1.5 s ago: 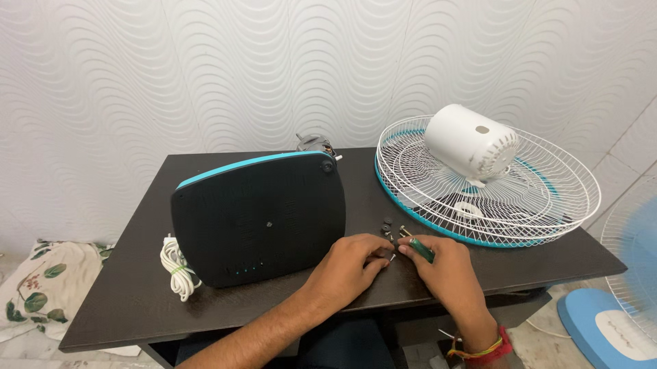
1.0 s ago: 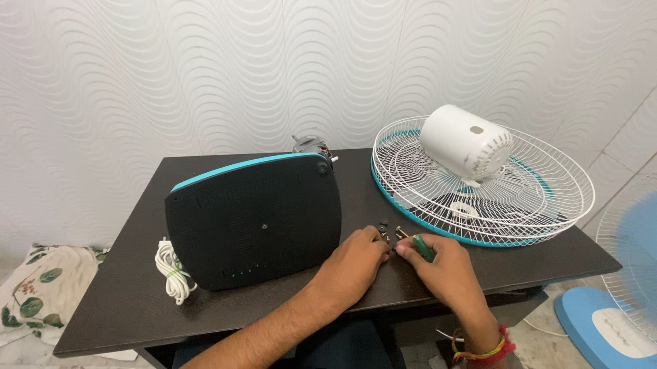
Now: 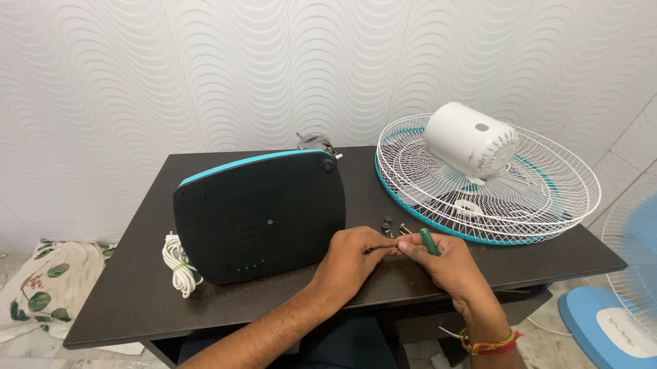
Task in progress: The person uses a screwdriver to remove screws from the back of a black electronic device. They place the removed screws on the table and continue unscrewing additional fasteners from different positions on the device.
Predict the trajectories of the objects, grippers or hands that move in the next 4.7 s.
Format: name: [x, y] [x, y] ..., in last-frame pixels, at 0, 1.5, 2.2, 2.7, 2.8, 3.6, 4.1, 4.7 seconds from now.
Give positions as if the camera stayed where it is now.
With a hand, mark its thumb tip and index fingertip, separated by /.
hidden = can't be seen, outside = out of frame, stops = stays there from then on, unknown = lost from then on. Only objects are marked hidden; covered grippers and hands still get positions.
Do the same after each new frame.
left hand: [393, 249]/[396, 247] [394, 252]/[399, 245] [392, 253]/[393, 247] [393, 251]/[391, 245] [393, 251]/[391, 247] [391, 249]/[394, 243] [392, 252]/[395, 242] [374, 275]/[375, 258]

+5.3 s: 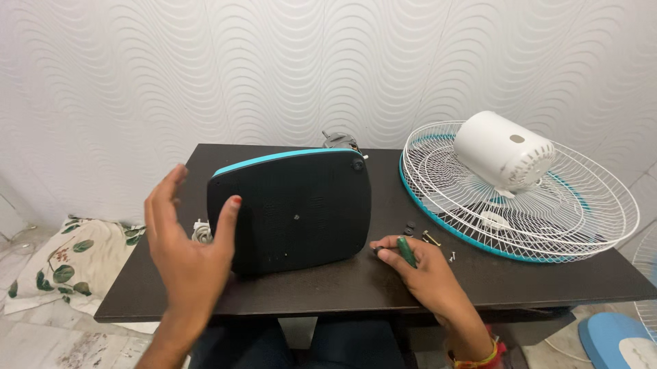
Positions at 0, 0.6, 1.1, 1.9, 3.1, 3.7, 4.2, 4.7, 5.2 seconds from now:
black fan base with blue trim: [289, 212] [285, 197] [302, 201] [303, 199] [299, 203] [277, 199] [285, 184] [278, 189] [284, 200]
green screwdriver: [407, 252] [399, 219] [414, 190] [416, 176] [407, 166] [419, 157] [305, 283] [342, 278] [397, 203]
small black rubber foot with screw: [376, 250] [367, 211] [383, 180] [382, 168] [372, 157] [380, 146] [278, 296] [321, 285] [362, 193]
left hand: [238, 201]/[183, 166] [221, 205]/[210, 189] [244, 241]/[244, 229] [259, 275]/[240, 232] [260, 155]/[233, 97] [321, 173]/[313, 129] [308, 137]/[292, 107] [308, 143]/[298, 112] [320, 176]/[309, 133]
right hand: [381, 254]/[375, 251] [372, 217]/[369, 213] [385, 185]/[382, 181] [385, 175]/[382, 170] [373, 162]/[370, 156] [384, 151]/[374, 143] [272, 300]/[273, 299] [321, 287]/[327, 288] [365, 199]/[363, 193]

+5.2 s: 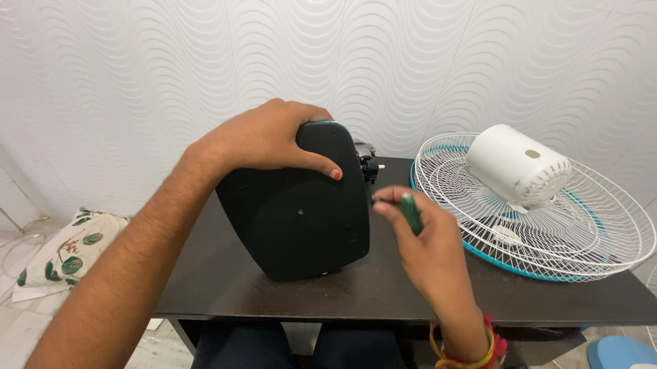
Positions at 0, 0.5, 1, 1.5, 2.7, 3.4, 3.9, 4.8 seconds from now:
black fan base with blue trim: [298, 203] [302, 204] [303, 204] [302, 204] [308, 203] stops
green screwdriver: [411, 213] [377, 152] [374, 144] [371, 140] [388, 138] [394, 134] [390, 174] [378, 171]
small black rubber foot with screw: [376, 201] [341, 141] [340, 135] [337, 134] [344, 133] [346, 135] stops
left hand: [336, 181]/[326, 138] [340, 184]/[327, 145] [342, 184]/[329, 145] [342, 183]/[326, 146] [340, 139]/[356, 113] [338, 137]/[350, 128] stops
right hand: [379, 207]/[377, 200] [342, 145]/[341, 139] [342, 138]/[344, 132] [339, 139]/[344, 131] [347, 133]/[351, 124] [381, 133]/[376, 127] [389, 181]/[411, 163] [372, 172]/[390, 170]

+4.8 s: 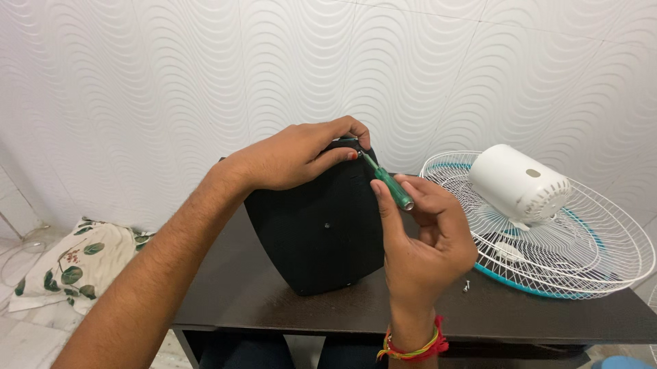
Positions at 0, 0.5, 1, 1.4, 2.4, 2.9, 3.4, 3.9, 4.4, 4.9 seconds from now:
green screwdriver: [390, 186] [387, 190] [385, 189] [391, 186] [382, 189] [379, 183] [378, 182] [371, 185] [382, 188] [379, 187]
right hand: [384, 187]/[402, 186] [382, 195]/[402, 190] [381, 198]/[397, 183] [383, 192]/[406, 176] [372, 196]/[389, 184] [383, 201]/[383, 181] [383, 202]/[384, 185] [363, 208]/[383, 183] [381, 208]/[398, 186] [376, 206]/[393, 185]

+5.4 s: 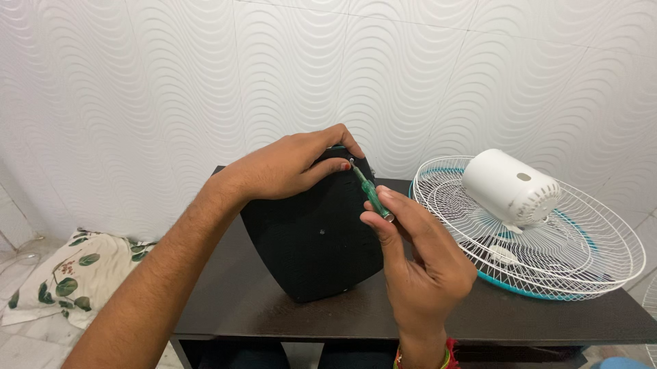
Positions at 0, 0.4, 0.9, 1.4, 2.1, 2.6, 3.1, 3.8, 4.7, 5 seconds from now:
right hand: [371, 213]/[387, 191] [373, 212]/[388, 193] [364, 215]/[387, 189] [383, 213]/[386, 195] [404, 204]/[404, 185] [358, 223]/[371, 203] [365, 222]/[371, 202] [382, 209]/[392, 205] [385, 211]/[401, 195] [385, 213]/[387, 186]

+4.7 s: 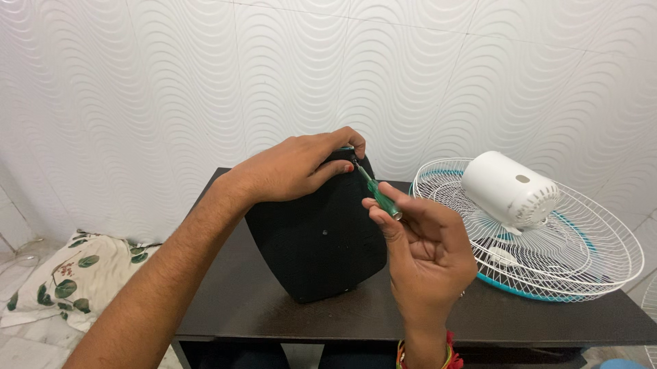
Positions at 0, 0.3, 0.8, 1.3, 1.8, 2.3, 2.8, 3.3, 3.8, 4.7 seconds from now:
right hand: [385, 212]/[400, 196] [385, 215]/[386, 188] [382, 216]/[396, 192] [378, 217]/[382, 204] [384, 215]/[387, 188] [384, 212]/[395, 205] [391, 210]/[396, 194] [374, 219]/[382, 191] [376, 214]/[384, 211] [386, 207]/[399, 188]

